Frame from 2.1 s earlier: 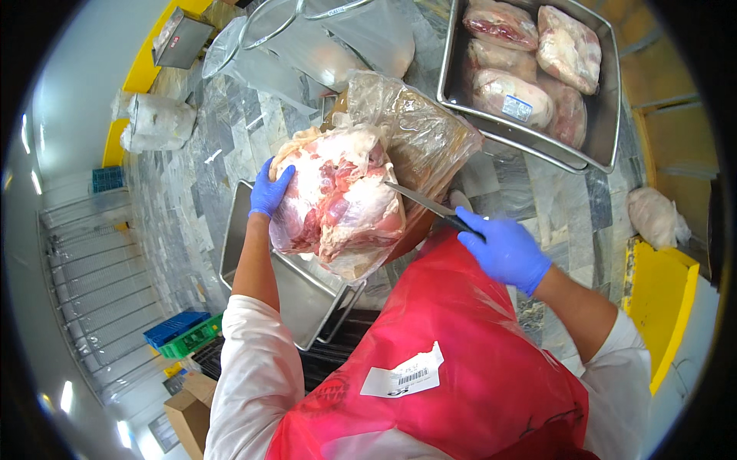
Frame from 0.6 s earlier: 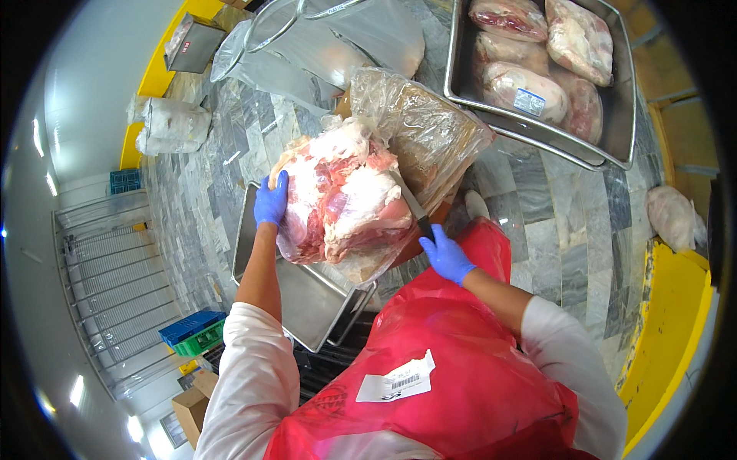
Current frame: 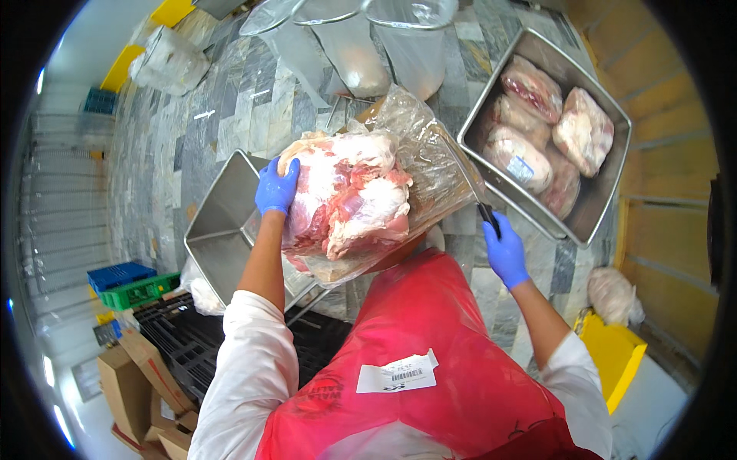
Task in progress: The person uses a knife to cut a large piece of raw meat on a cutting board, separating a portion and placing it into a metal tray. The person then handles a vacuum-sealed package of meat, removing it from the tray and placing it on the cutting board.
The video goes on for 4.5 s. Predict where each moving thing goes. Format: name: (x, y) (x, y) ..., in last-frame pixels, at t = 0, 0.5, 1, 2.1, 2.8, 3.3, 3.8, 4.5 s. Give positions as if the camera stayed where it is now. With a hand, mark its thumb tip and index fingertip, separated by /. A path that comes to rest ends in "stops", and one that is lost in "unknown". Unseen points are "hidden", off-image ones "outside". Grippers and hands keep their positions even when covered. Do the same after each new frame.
black-handled knife: (479, 199) (412, 145) (420, 151) (427, 160) stops
large raw meat piece: (343, 193) (336, 191) (341, 189) (363, 168) (371, 168) (369, 169) (365, 170) (371, 174)
stained plastic wrap: (334, 264) (334, 264) (334, 264) (387, 148) (370, 148) (377, 161) (377, 180) (392, 185)
left hand: (297, 161)/(276, 158) (298, 162)/(279, 160) (298, 160)/(279, 159) (392, 193)/(379, 182) (384, 207)/(382, 190) (382, 210)/(383, 193) (391, 199)/(379, 197) (379, 193)/(366, 204)
right hand: (483, 227)/(489, 213) (413, 161)/(427, 161) (428, 171)/(435, 173) (404, 143)/(397, 155) (375, 146)/(377, 160) (385, 171)/(387, 170) (386, 196)/(392, 193) (412, 186)/(413, 198)

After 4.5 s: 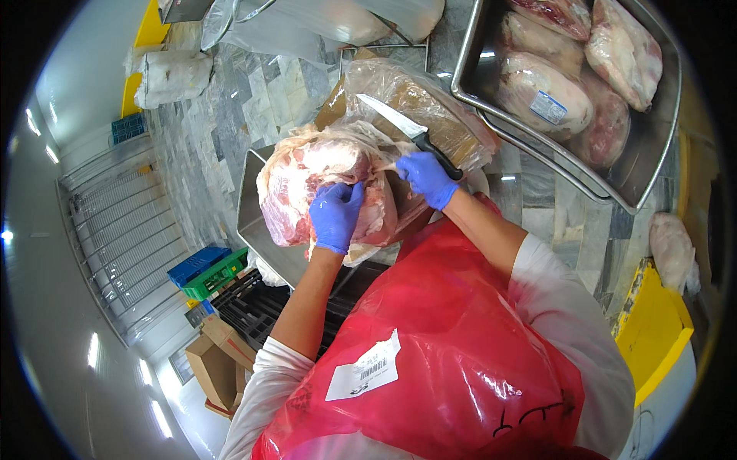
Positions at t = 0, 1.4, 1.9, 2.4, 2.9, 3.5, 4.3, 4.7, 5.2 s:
large raw meat piece: (325, 191) (303, 208) (270, 268) (321, 209) (345, 174) stops
stained plastic wrap: (389, 159) (337, 123) (270, 119) (284, 169) (160, 273) (180, 282) (171, 289) (159, 286) (229, 164)
left hand: (360, 186)/(350, 199) (364, 181)/(355, 193) (286, 133)/(285, 126) (283, 180)/(271, 172) (169, 256)/(161, 231) (128, 312)/(124, 305) (135, 280)/(131, 277) (165, 245)/(155, 222) (284, 147)/(276, 126)
right hand: (401, 163)/(404, 176) (363, 107)/(370, 101) (230, 158)/(240, 135) (329, 211)/(316, 170) (192, 240)/(185, 221) (236, 273)/(219, 247) (199, 230)/(199, 212) (160, 241)/(152, 226) (282, 132)/(274, 117)

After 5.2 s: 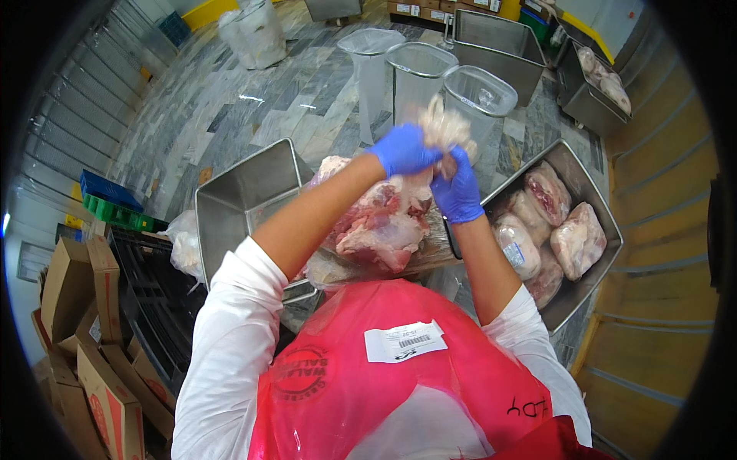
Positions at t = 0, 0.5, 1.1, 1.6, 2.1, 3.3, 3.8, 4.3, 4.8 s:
large raw meat piece: (374, 219) (361, 219) (365, 222) (365, 226) (358, 225) (394, 229) (331, 247) (262, 237) (262, 237)
stained plastic wrap: (442, 130) (480, 46) hidden hidden hidden hidden hidden hidden hidden
small white label strip: hidden (383, 167) (385, 164) (478, 73) hidden hidden hidden hidden hidden
left hand: (441, 155)/(427, 141) (353, 233)/(323, 197) (359, 240)/(318, 196) (358, 240)/(319, 196) (351, 231)/(316, 196) (325, 195)/(342, 201) (256, 253)/(272, 248) (258, 345)/(272, 347) (295, 360)/(300, 370)
right hand: (448, 148)/(432, 136) (484, 53)/(493, 34) (387, 165)/(388, 159) (484, 87)/(488, 88) (406, 198)/(402, 184) (441, 213)/(430, 212) (364, 184)/(352, 194) (325, 182)/(323, 198) (491, 250)/(485, 260)

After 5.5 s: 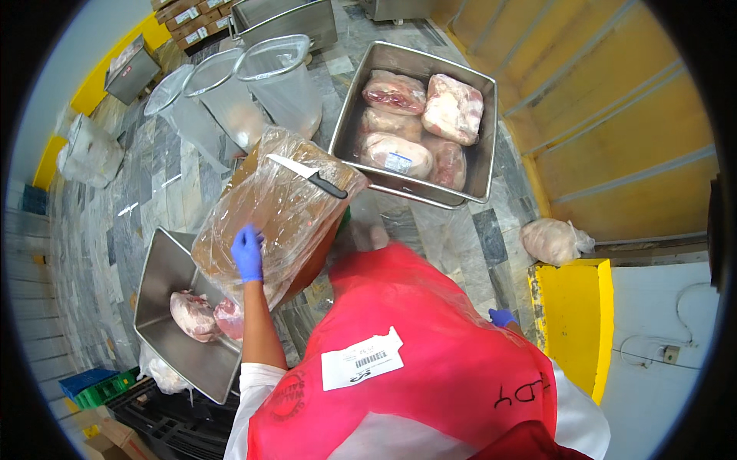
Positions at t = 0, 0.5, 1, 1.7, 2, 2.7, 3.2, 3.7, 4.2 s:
oval skin-on meat piece: (395, 156) (395, 156) (395, 156) (393, 171) (396, 171) (399, 169) (427, 156) (357, 177) (264, 236)
clear plastic wrap with blue label: (397, 161) (397, 161) (397, 161) (396, 172) (399, 171) (406, 164) (427, 141) (351, 161) (251, 236)
left hand: (251, 228)/(257, 227) (358, 170)/(353, 176) (345, 162)/(350, 176) (349, 166)/(361, 175) (352, 170)/(363, 178) (357, 170)/(368, 176) (380, 151)/(382, 156) (305, 197)/(303, 194) (219, 265)/(221, 260)
right hand: (488, 308)/(490, 317) (457, 196)/(456, 203) (435, 170)/(438, 176) (422, 163)/(421, 176) (424, 161)/(420, 172) (430, 164)/(424, 168) (459, 144)/(447, 150) (393, 129)/(387, 131) (279, 199)/(280, 163)

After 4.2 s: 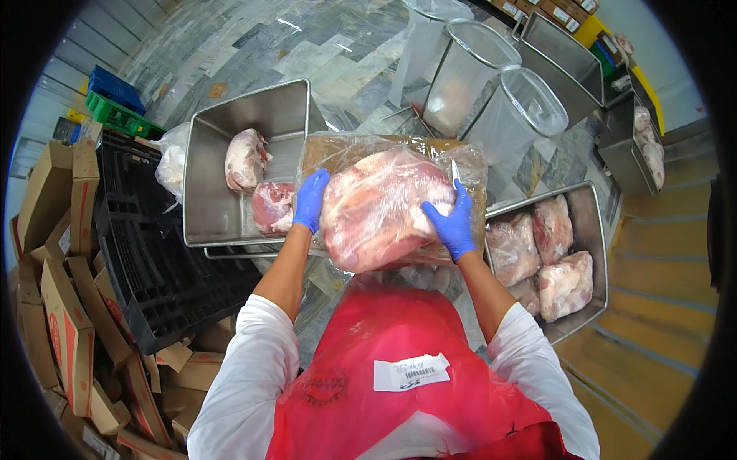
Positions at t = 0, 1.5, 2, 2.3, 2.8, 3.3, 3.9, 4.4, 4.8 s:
oval skin-on meat piece: (385, 209) (375, 212) (389, 204) (414, 199) (401, 203) (379, 207) (391, 210) (404, 207) (406, 209)
clear plastic wrap with blue label: (385, 209) (367, 218) (362, 215) (386, 212) (374, 214) (367, 217) (358, 227) stops
left hand: (324, 175)/(328, 171) (328, 227)/(327, 230) (262, 238)/(263, 238) (264, 231)/(267, 228) (290, 231)/(276, 221) (330, 224)/(332, 214) (350, 247)/(358, 223) (330, 182)/(329, 181) (312, 192)/(314, 195)
right hand: (429, 205)/(460, 183) (407, 206)/(404, 181) (502, 163)/(495, 160) (520, 176)/(518, 172) (496, 179)/(495, 180) (421, 191)/(424, 164) (375, 235)/(353, 206) (374, 257)/(380, 251) (412, 265)/(417, 258)

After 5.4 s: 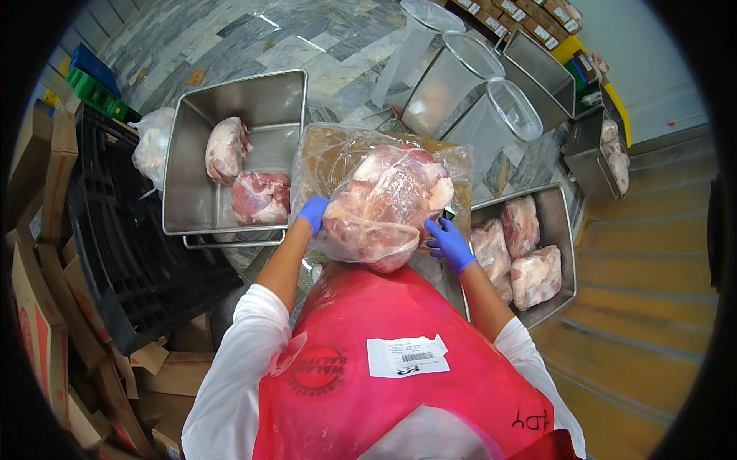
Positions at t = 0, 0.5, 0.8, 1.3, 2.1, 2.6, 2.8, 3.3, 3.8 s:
oval skin-on meat piece: (387, 207) (379, 203) (385, 201) (378, 202) (367, 200) (362, 202) (362, 201) (377, 187) (381, 189)
clear plastic wrap with blue label: (374, 216) (370, 213) (376, 210) (377, 207) (374, 199) (369, 201) (367, 200) (382, 196) (324, 215)
left hand: (334, 201)/(339, 205) (338, 218)/(341, 218) (341, 216)/(346, 217) (339, 204)/(351, 201) (325, 182)/(325, 202) (314, 192)/(313, 212) (317, 187)/(316, 207) (344, 167)/(342, 185) (230, 239)/(238, 249)
right hand: (423, 223)/(430, 221) (406, 200)/(428, 171) (392, 229)/(413, 189) (407, 221)/(427, 189) (392, 163)/(374, 176) (409, 169)/(406, 167) (420, 155)/(419, 154) (406, 199)/(415, 158) (427, 175)/(422, 168)

